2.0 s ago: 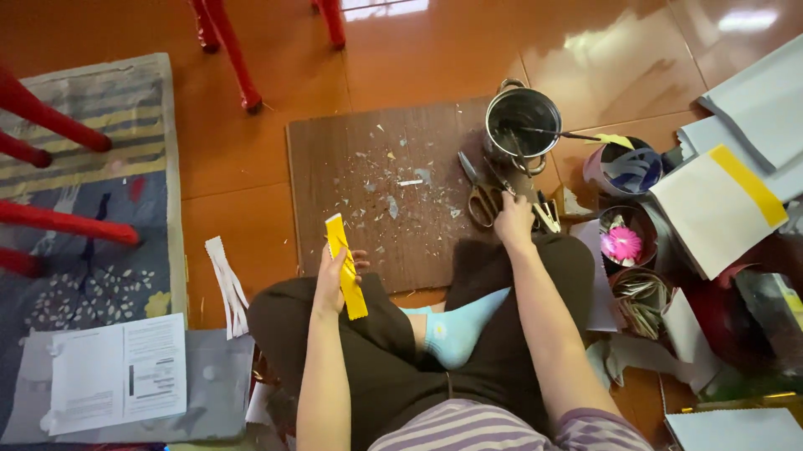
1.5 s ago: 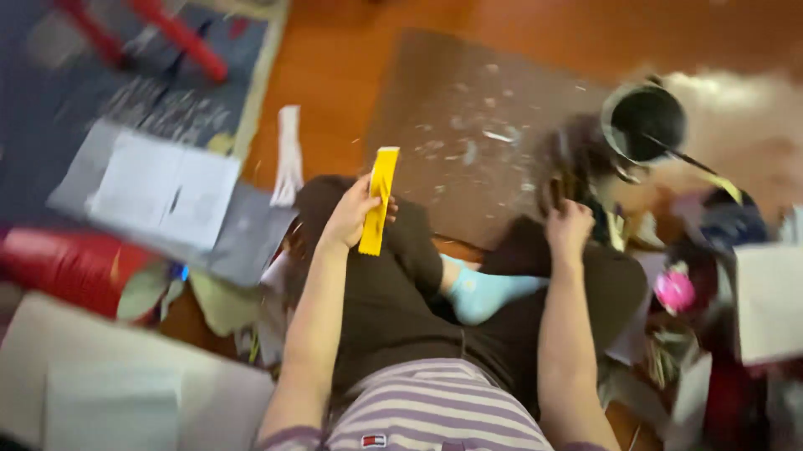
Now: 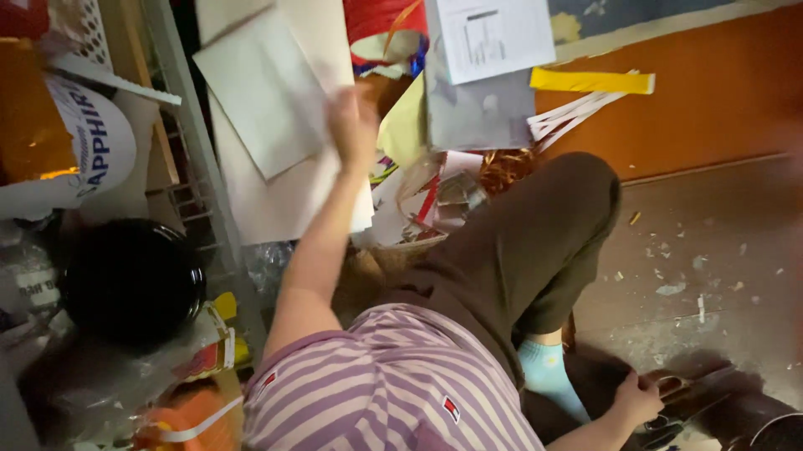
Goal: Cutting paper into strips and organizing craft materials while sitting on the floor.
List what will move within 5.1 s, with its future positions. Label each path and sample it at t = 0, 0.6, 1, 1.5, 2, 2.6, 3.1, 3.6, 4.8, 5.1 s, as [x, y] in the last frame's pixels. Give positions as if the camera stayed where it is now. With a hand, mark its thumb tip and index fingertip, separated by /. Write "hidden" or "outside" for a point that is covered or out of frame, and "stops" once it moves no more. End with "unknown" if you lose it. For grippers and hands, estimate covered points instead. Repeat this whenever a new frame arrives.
folded white paper sheet: [265, 91] [273, 93] [448, 37] [679, 278] [673, 264] [675, 255] [747, 221] outside [786, 312] [744, 298]
gold-handled scissors: [668, 384] [668, 384] [668, 384] [668, 384] [673, 395] [666, 361] [631, 360] [599, 368] [618, 375] [617, 368]
left hand: [359, 108]/[367, 89] [271, 118]/[243, 118] [421, 117]/[426, 73] [605, 309]/[629, 297] [629, 291]/[641, 274] [634, 284]/[639, 269] [660, 269]/[670, 249] [698, 309]/[718, 292] [709, 361]/[717, 348] [670, 332]/[676, 324]
right hand: [637, 367]/[645, 381] [623, 335]/[629, 327] [578, 302]/[593, 289] [648, 350]/[671, 356] [654, 400]/[661, 404] [638, 373]/[671, 387] [624, 360]/[640, 362] [609, 378]/[627, 360] [621, 385]/[624, 376] [623, 380]/[622, 365]

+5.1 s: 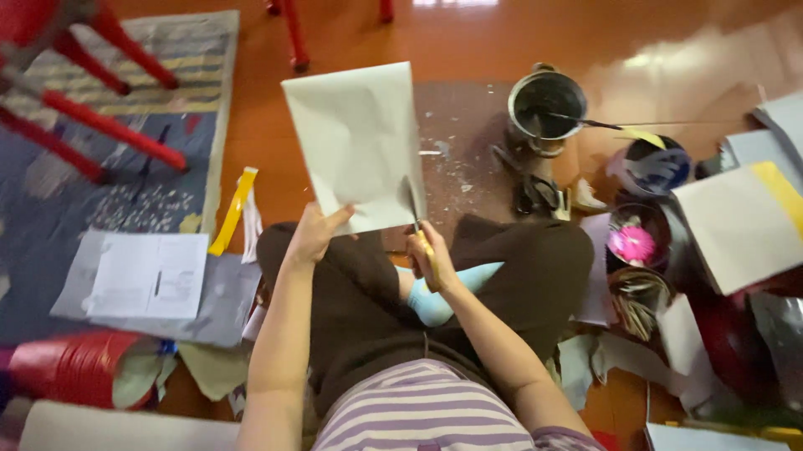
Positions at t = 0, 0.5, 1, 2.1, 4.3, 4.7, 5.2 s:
folded white paper sheet: [358, 148] [347, 151] [370, 169] [395, 200] hidden hidden hidden
gold-handled scissors: [419, 233] [416, 230] [422, 230] [438, 222] [478, 189] stops
long folded white paper strip: hidden hidden hidden hidden [427, 180] [406, 179] [397, 235]
left hand: [357, 207]/[357, 200] [355, 206]/[350, 198] [366, 221]/[365, 216] [388, 245]/[386, 244] [320, 271]/[303, 254] [329, 250]/[329, 247] [383, 201]/[387, 187]
right hand: [409, 238]/[402, 235] [401, 242]/[422, 202] [414, 238]/[407, 229] [427, 220]/[425, 230] [415, 143]/[450, 137] [411, 154]/[412, 151] [368, 217]/[366, 202]

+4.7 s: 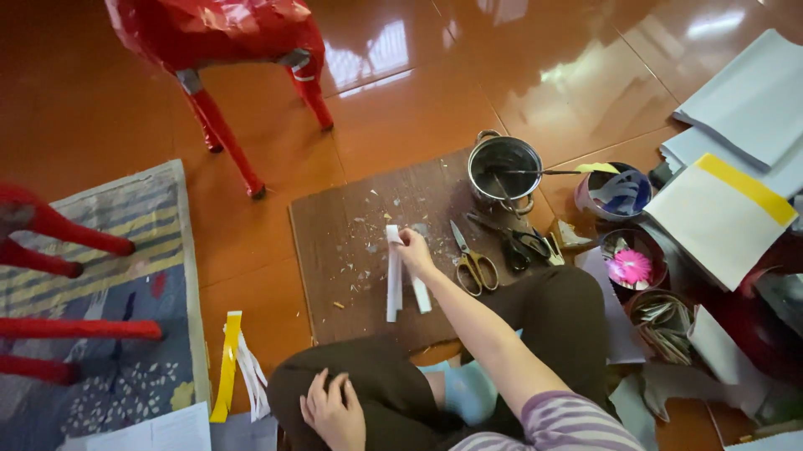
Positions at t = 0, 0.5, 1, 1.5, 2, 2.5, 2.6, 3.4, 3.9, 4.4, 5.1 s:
gold-handled scissors: [469, 261] [469, 261] [463, 250] [441, 291] outside outside outside outside [417, 381] [420, 402] [403, 415]
long folded white paper strip: [397, 271] [416, 347] [396, 372] [378, 405] outside outside outside outside outside [283, 349] [277, 353]
left hand: [345, 379]/[344, 374] [393, 320]/[391, 305] [384, 324]/[384, 318] [371, 353]/[364, 343] [357, 420]/[359, 401] outside/[362, 442] outside [381, 445]/outside [400, 429]/[411, 416] [313, 366]/[325, 356] [302, 365]/[323, 350]
right hand: [394, 245]/[393, 241] [379, 336]/[372, 321] [463, 270]/[469, 255] [429, 304]/[431, 277] outside/[398, 445] outside outside [460, 431]/outside [413, 407]/[402, 364] [425, 418]/[408, 400] [398, 428]/[392, 409]

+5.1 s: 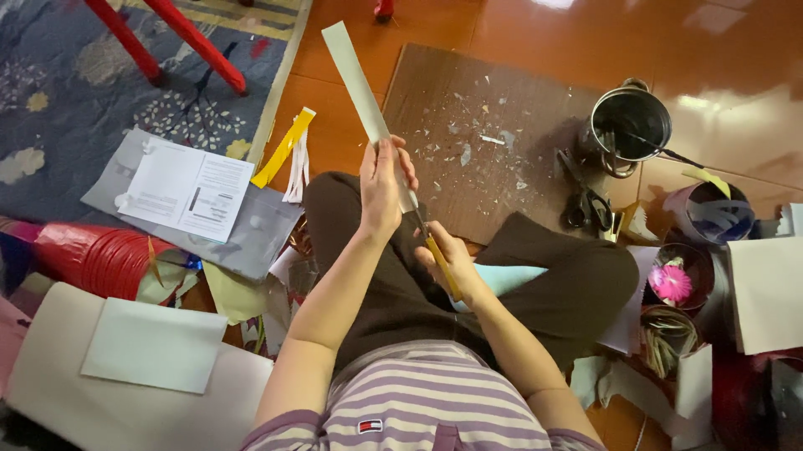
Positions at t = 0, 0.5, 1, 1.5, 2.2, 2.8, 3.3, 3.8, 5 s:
gold-handled scissors: [428, 239] [431, 241] [423, 235] [422, 228] [443, 229] [452, 225] [476, 207] [454, 243] [437, 231]
long folded white paper strip: [370, 115] [388, 141] [388, 166] [407, 191] [438, 207] [449, 212] [447, 195] [410, 133] [409, 143]
left hand: [384, 138]/[403, 142] [384, 126]/[403, 133] [375, 120]/[391, 129] [384, 131]/[401, 141] [435, 163]/[430, 162] [453, 177]/[450, 177] [435, 217]/[439, 228] [402, 114]/[415, 117] [408, 135]/[422, 139]
right hand: [414, 249]/[415, 237] [413, 250]/[418, 241] [410, 244]/[417, 227] [407, 243]/[418, 230] [428, 234]/[434, 217] [436, 228]/[444, 228] [460, 212]/[459, 209] [439, 237]/[430, 222] [426, 239]/[424, 219]

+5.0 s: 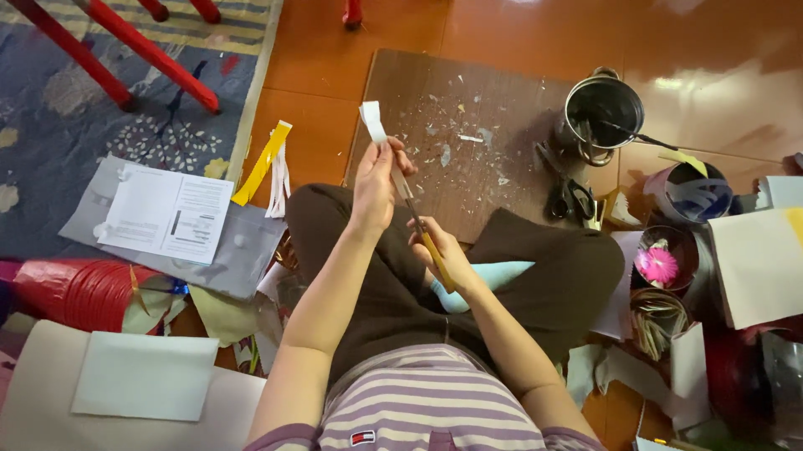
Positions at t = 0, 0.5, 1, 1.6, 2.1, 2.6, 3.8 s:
gold-handled scissors: [423, 234] [420, 239] [417, 230] [418, 229] [422, 232] [439, 226] [492, 198]
long folded white paper strip: [385, 150] [398, 168] [399, 155] [403, 168] [412, 169] [429, 169] [344, 158]
left hand: [384, 143]/[399, 146] [376, 134]/[395, 146] [380, 134]/[395, 145] [391, 143]/[403, 155] [397, 142]/[409, 156] [418, 151]/[416, 154] [325, 148]/[325, 150]
right hand: [412, 244]/[409, 224] [405, 246]/[414, 232] [402, 246]/[417, 232] [403, 242]/[418, 231] [407, 240]/[424, 239] [421, 237]/[434, 231] [474, 219]/[480, 191]

